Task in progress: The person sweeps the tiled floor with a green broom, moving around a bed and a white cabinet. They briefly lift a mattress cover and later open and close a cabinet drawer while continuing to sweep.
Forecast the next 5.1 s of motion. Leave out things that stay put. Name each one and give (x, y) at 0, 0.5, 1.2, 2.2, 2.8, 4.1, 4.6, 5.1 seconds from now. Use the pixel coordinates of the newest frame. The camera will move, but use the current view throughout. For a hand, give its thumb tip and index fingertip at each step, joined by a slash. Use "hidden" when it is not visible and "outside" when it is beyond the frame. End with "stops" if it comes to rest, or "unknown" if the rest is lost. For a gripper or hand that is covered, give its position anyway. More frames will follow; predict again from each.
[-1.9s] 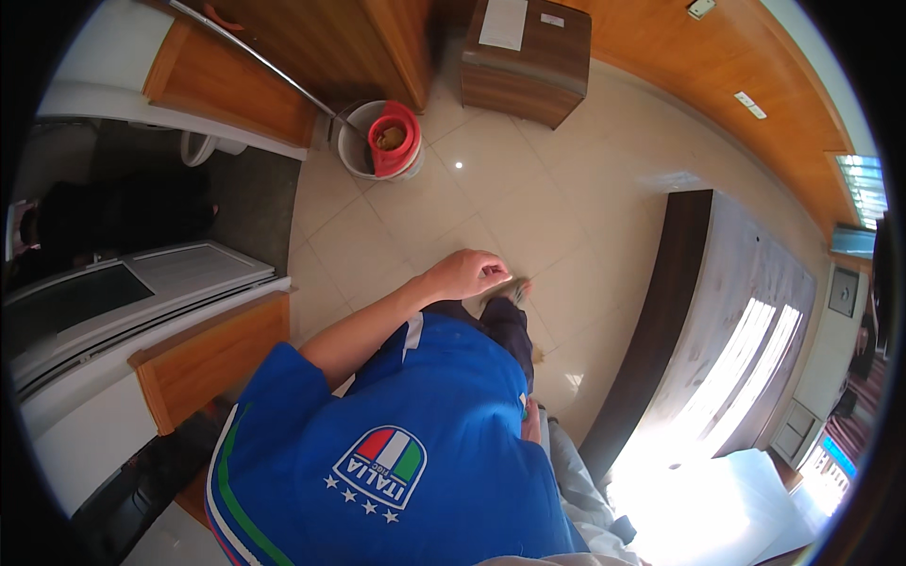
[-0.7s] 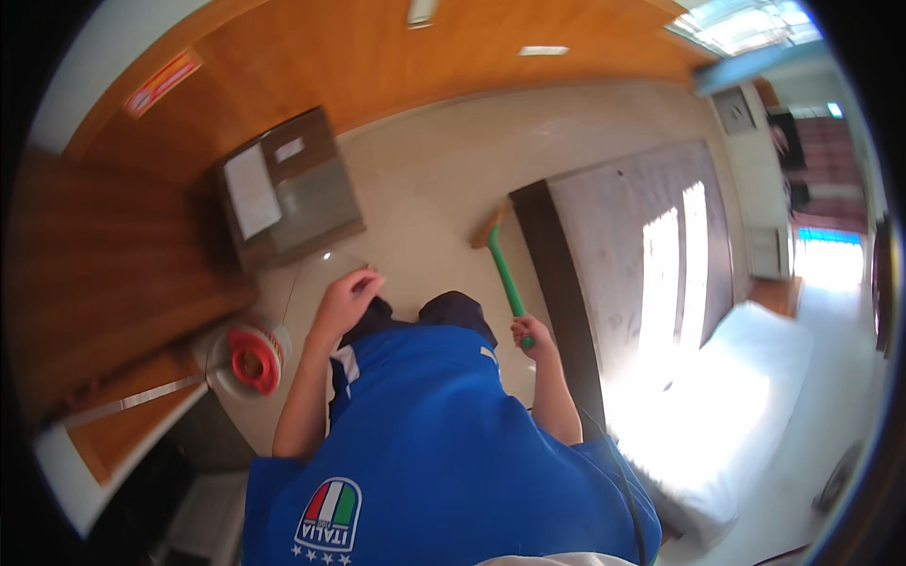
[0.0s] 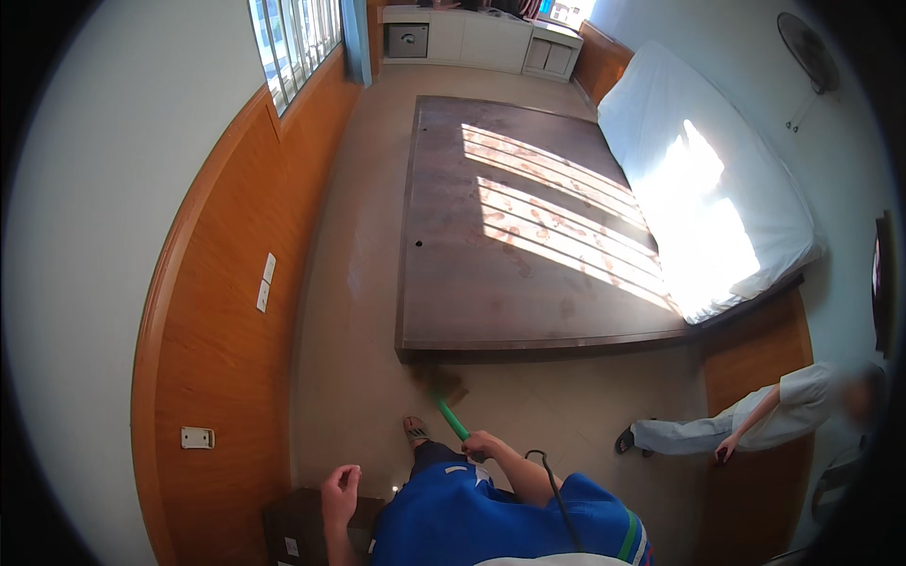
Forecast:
green broom: (449, 412) (391, 357) (386, 348) (433, 509) outside outside outside hidden
left hand: (355, 471)/(356, 470) (353, 382)/(354, 383) (350, 278)/(352, 281) (478, 411)/(466, 405) (519, 460)/(512, 454) (495, 499)/(498, 489) (469, 559)/(437, 549) outside
right hand: (462, 449)/(466, 451) (439, 399)/(432, 392) (404, 388)/(407, 388) (418, 551)/(424, 553) outside (383, 470)/(387, 463) (458, 533)/(455, 548) outside

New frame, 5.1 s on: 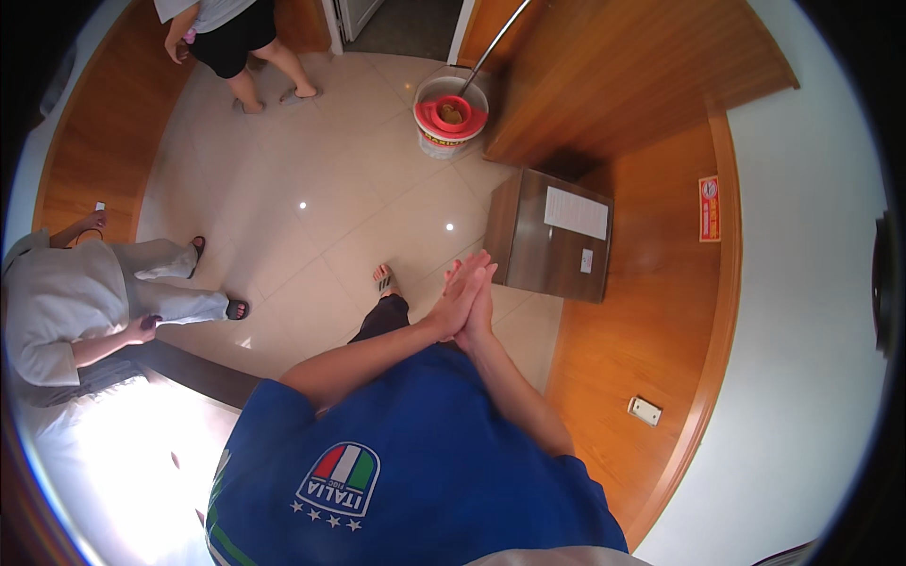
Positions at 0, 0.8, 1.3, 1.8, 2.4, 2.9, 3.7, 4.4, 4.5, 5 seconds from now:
left hand: (477, 276)/(478, 253) (389, 177)/(389, 170) (288, 263)/(285, 280) (292, 184)/(290, 198) (265, 160)/(265, 177) (271, 122)/(268, 138) (236, 162)/(229, 180) (253, 147)/(249, 163) (254, 153)/(251, 169) (237, 159)/(243, 172)
right hand: (492, 269)/(465, 257) (403, 166)/(383, 180) (434, 170)/(440, 172) (471, 236)/(471, 242) (432, 161)/(434, 170) (439, 146)/(440, 154) (451, 125)/(456, 128) (434, 160)/(443, 165) (424, 172)/(431, 180) (386, 86)/(390, 91)

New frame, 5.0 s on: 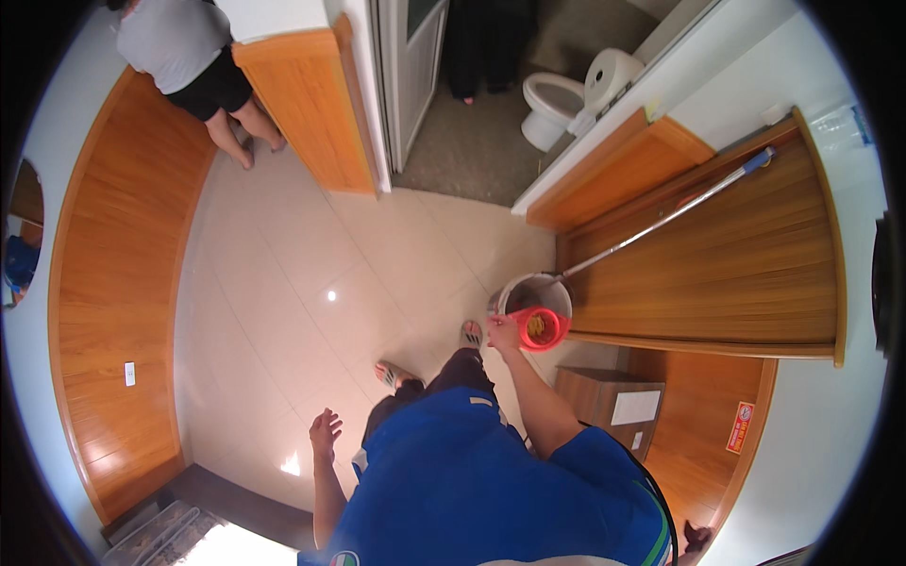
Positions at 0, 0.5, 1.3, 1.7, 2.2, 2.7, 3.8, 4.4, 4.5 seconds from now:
left hand: (326, 410)/(331, 412) (311, 394)/(318, 400) (318, 426)/(324, 435) (346, 452)/(353, 446) (304, 486)/(317, 476) (298, 482)/(307, 473) (259, 528)/(262, 519) (288, 499)/(287, 491) (283, 511)/(283, 504)
right hand: (484, 322)/(486, 323) (434, 300)/(435, 300) (383, 227)/(386, 228) (316, 283)/(319, 280) (253, 307)/(259, 303) (250, 311)/(255, 312) (180, 395)/(182, 393) (185, 424)/(187, 422) (184, 433)/(186, 430)

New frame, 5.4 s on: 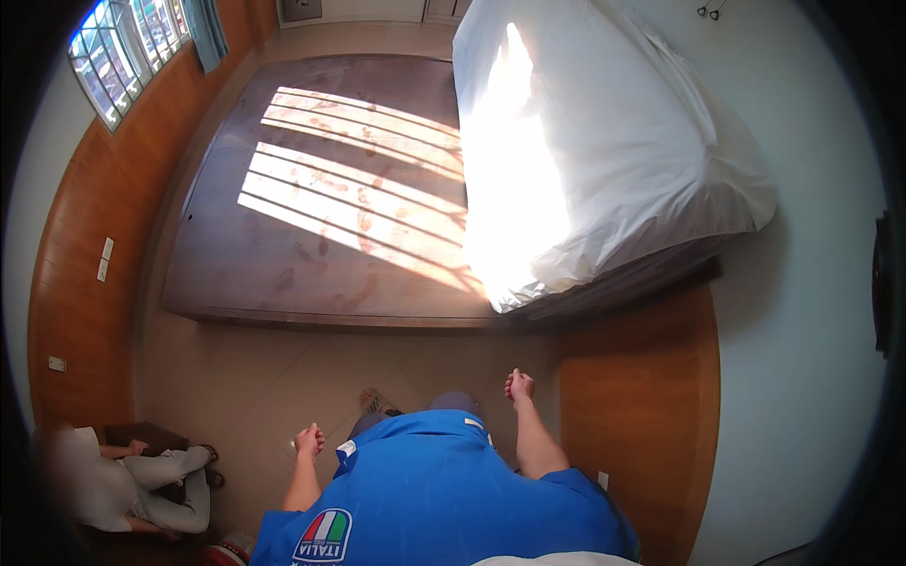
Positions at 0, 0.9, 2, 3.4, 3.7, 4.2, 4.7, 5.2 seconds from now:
left hand: (315, 423)/(319, 429) (289, 407)/(295, 414) (219, 441)/(230, 444) (125, 385)/(129, 391) (88, 306)/(88, 306) (94, 177)/(91, 171) (133, 122)/(132, 114) (160, 72)/(154, 68)
right hand: (517, 370)/(512, 376) (626, 294)/(620, 300) (251, 292)/(262, 297) (188, 292)/(195, 300) (168, 277)/(174, 282) (157, 180)/(161, 184) (177, 139)/(180, 139) (201, 135)/(202, 139)

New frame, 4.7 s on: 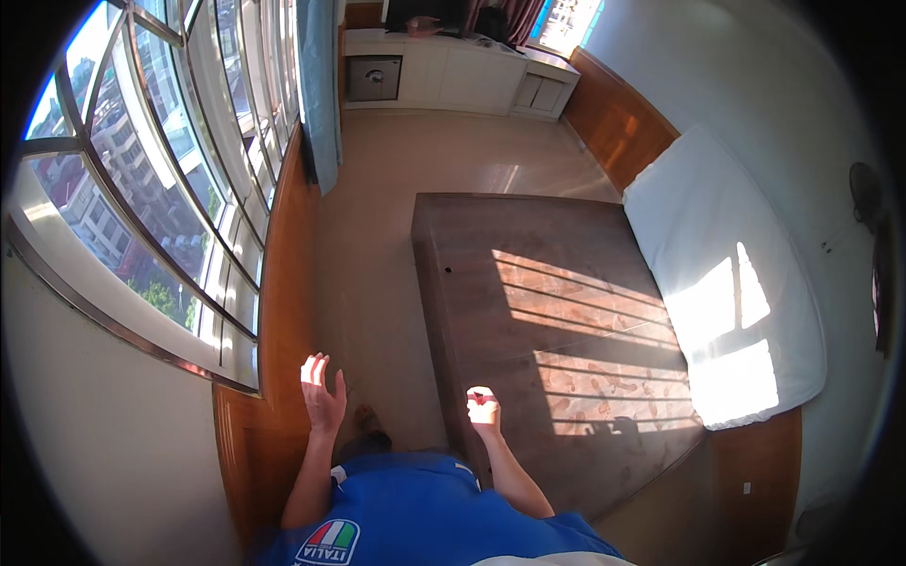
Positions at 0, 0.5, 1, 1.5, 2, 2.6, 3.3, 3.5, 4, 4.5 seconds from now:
left hand: (337, 372)/(324, 356) (311, 221)/(284, 206) (308, 162)/(279, 159) (290, 165)/(266, 182) (352, 139)/(346, 145) (372, 142)/(369, 147) (450, 81)/(446, 86) (463, 85)/(459, 89) (465, 100)/(459, 104) (520, 79)/(516, 83)
right hand: (470, 393)/(471, 392) (468, 362)/(466, 367) (459, 245)/(459, 249) (438, 202)/(440, 207) (443, 192)/(446, 196) (483, 118)/(483, 122) (498, 140)/(497, 144) (503, 143)/(501, 146) (539, 120)/(537, 122) (556, 116)/(557, 119)

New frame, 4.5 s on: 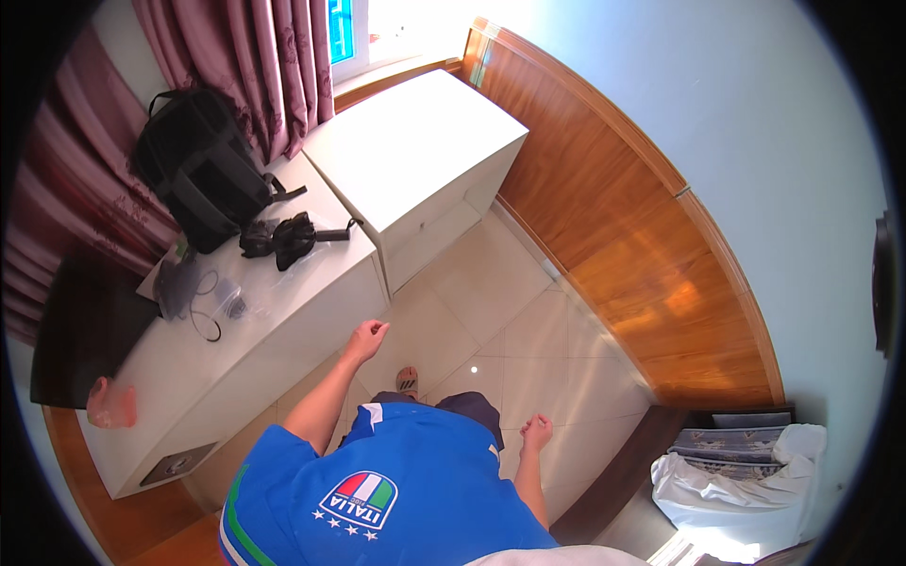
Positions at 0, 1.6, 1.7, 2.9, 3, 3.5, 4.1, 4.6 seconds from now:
pink floral curtain: (255, 64) (255, 64) (255, 64) (255, 64) (255, 64) (287, 66) (351, 33) (351, 33)
left hand: (388, 328)/(382, 329) (466, 145)/(443, 141) (464, 145)/(442, 142) (288, 192)/(267, 204) (317, 160)/(308, 171) (305, 113)/(299, 132) (408, 147)/(390, 146) (389, 243)/(381, 267)
right hand: (535, 416)/(536, 416) (508, 135)/(505, 135) (499, 131)/(495, 129) (478, 124)/(480, 117) (475, 123)/(478, 115) (474, 126)/(477, 116) (474, 124)/(476, 113) (499, 128)/(500, 137)

